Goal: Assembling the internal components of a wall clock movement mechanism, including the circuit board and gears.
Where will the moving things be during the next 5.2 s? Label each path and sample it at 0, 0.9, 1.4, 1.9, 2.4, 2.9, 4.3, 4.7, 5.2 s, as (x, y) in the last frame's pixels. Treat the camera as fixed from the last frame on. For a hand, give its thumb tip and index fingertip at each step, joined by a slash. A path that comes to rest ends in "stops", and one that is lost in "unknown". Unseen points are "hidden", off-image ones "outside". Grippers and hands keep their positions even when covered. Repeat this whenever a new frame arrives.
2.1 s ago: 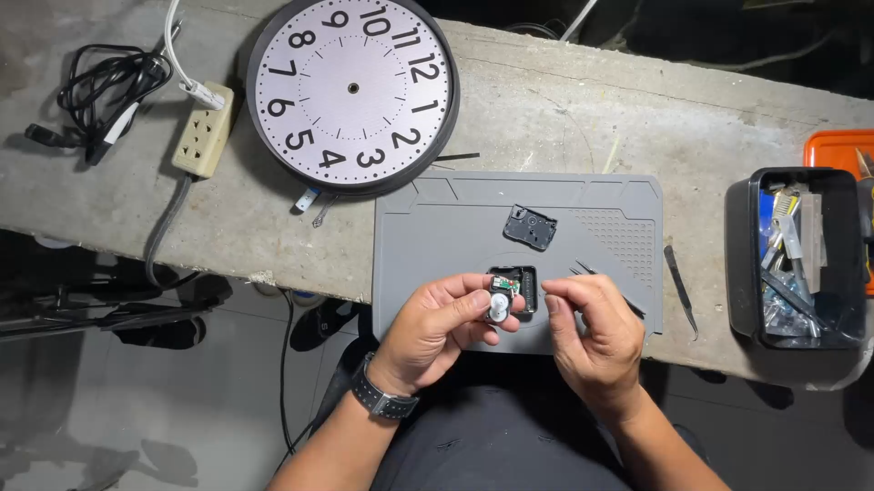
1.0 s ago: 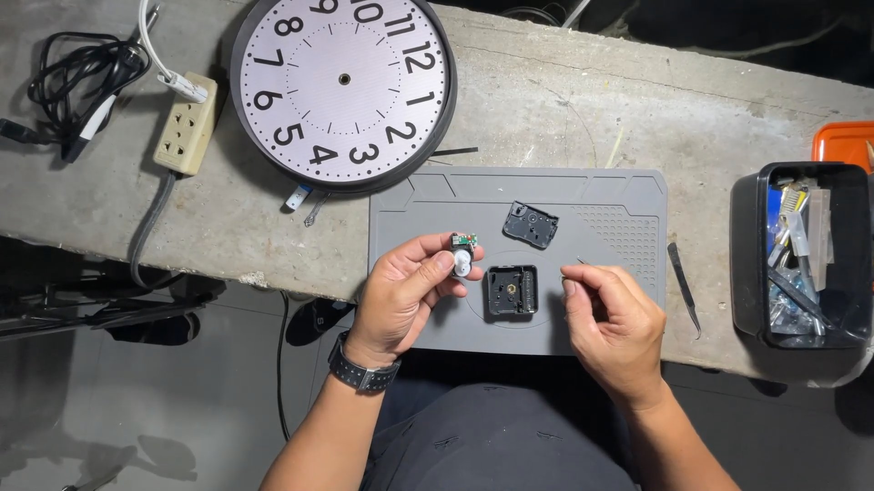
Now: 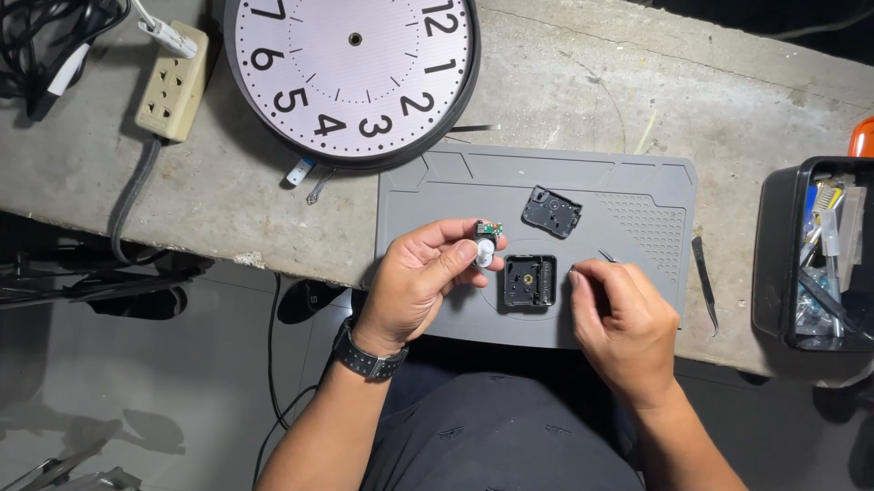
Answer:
right hand: (581, 273)/(575, 271) (559, 317)/(551, 310) (564, 308)/(556, 312) (563, 298)/(553, 296) (541, 273)/(555, 275) (543, 274)/(547, 272) (540, 274)/(540, 276) stops

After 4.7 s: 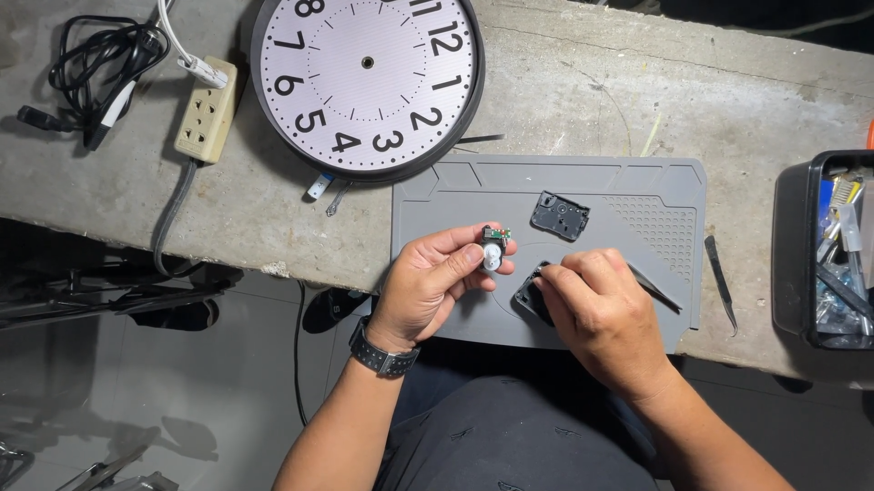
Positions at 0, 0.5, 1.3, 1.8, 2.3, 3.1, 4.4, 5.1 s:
right hand: (548, 275)/(548, 277) (547, 275)/(547, 277) (598, 293)/(597, 281) (595, 290)/(590, 285) (573, 297)/(567, 300) (562, 313)/(551, 291) (558, 305)/(574, 267) (555, 303)/(568, 268)

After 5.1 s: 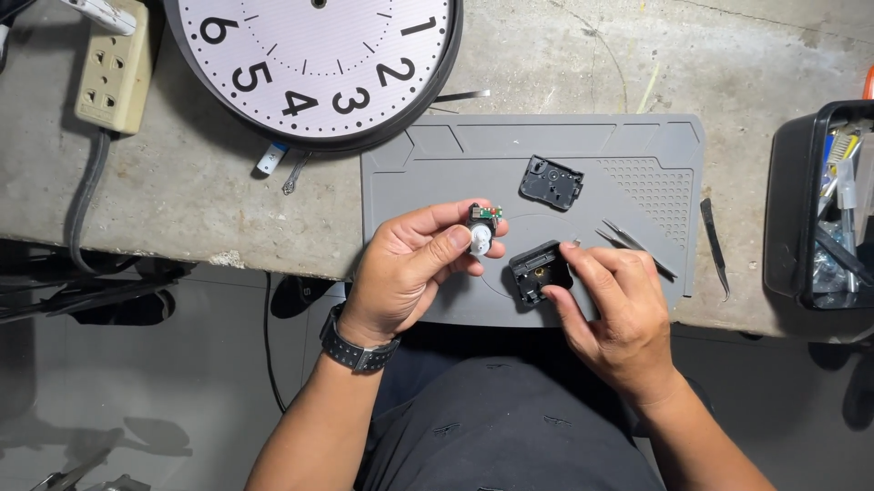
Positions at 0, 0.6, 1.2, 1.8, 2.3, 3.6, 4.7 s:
clock gear assembly with green circuit board: (482, 230) (489, 231) (509, 248) (492, 240) (495, 242) (499, 238) (533, 238)
small metal battery contact: (576, 243) (576, 243) (576, 243) (576, 243) (578, 241) (571, 275) (552, 267)
left hand: (468, 232)/(486, 204) (477, 231)/(492, 203) (496, 244)/(524, 225) (482, 239)/(504, 219) (504, 275)/(501, 220) (507, 267)/(504, 217) (547, 269)/(539, 213)
right hand: (551, 283)/(565, 244) (558, 245)/(548, 214) (544, 253)/(499, 224) (645, 223)/(636, 208) (598, 240)/(592, 235) (584, 273)/(580, 272) (570, 280)/(569, 260)

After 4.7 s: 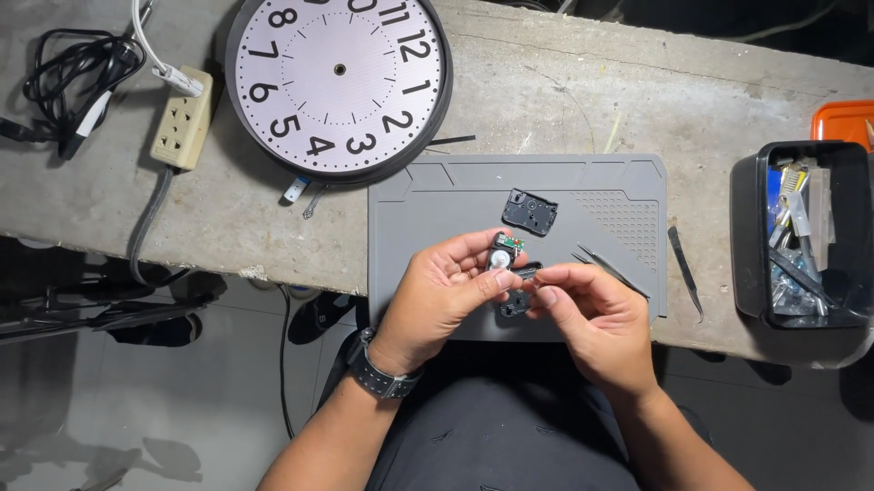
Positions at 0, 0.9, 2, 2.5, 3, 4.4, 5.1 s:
clock gear assembly with green circuit board: (504, 252) (498, 255) (499, 252) (486, 249) (487, 249) (482, 257) (475, 252)
small metal battery contact: (529, 282) (524, 281) (523, 270) (524, 278) (513, 275) (509, 274) hidden
left hand: (514, 277)/(511, 232) (519, 272)/(511, 231) (523, 266)/(514, 232) (510, 264)/(501, 231) (510, 263)/(500, 231) (504, 270)/(494, 234) (491, 264)/(482, 229)
right hand: (539, 291)/(539, 274) (530, 288)/(527, 277) (526, 277)/(523, 280) (535, 275)/(531, 269) (520, 275)/(514, 277) (511, 280)/(512, 283) (507, 285)/(504, 292)

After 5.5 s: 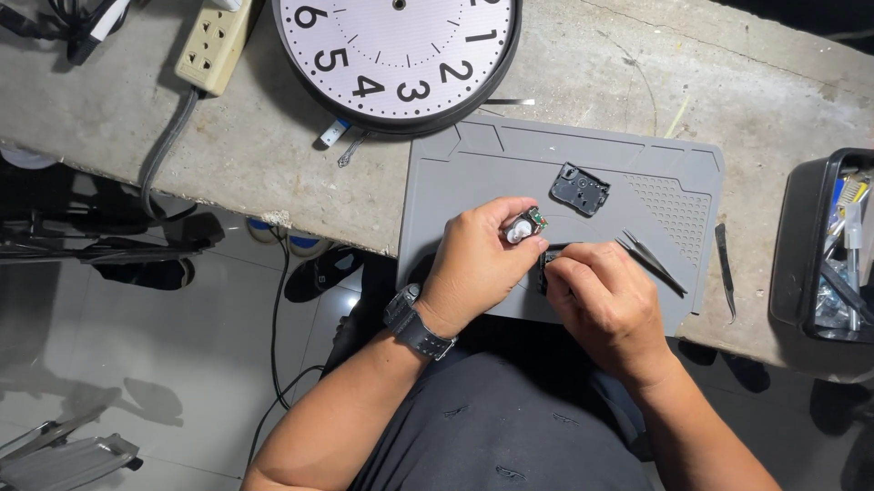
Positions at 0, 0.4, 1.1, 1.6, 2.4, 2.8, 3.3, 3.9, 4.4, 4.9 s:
left hand: (537, 240)/(533, 206) (537, 240)/(534, 206) (536, 239)/(534, 207) (534, 248)/(538, 214) (533, 248)/(538, 215) (533, 249)/(535, 216) (532, 248)/(537, 216) (534, 249)/(538, 216) (546, 237)/(538, 202) (553, 232)/(545, 197)
right hand: (556, 263)/(554, 270) (558, 261)/(556, 267) (557, 261)/(556, 265) (555, 256)/(554, 261) (554, 254)/(553, 261) (553, 255)/(554, 261) (557, 256)/(558, 257) (611, 264)/(605, 258) (623, 268)/(618, 264) (611, 271)/(600, 269)

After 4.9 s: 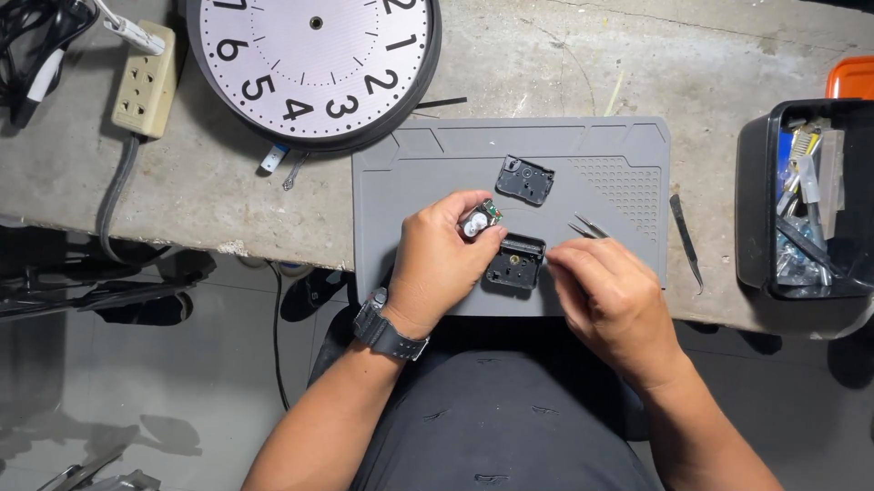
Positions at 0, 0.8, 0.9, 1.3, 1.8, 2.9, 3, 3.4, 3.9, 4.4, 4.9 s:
right hand: (557, 261)/(545, 261) (540, 248)/(543, 255) (533, 253)/(539, 258) (524, 251)/(531, 255) (530, 249)/(536, 252) (574, 228)/(574, 222) (572, 241)/(574, 232) (558, 261)/(533, 250) (546, 251)/(540, 258) (561, 258)/(553, 262) (572, 271)/(560, 275)

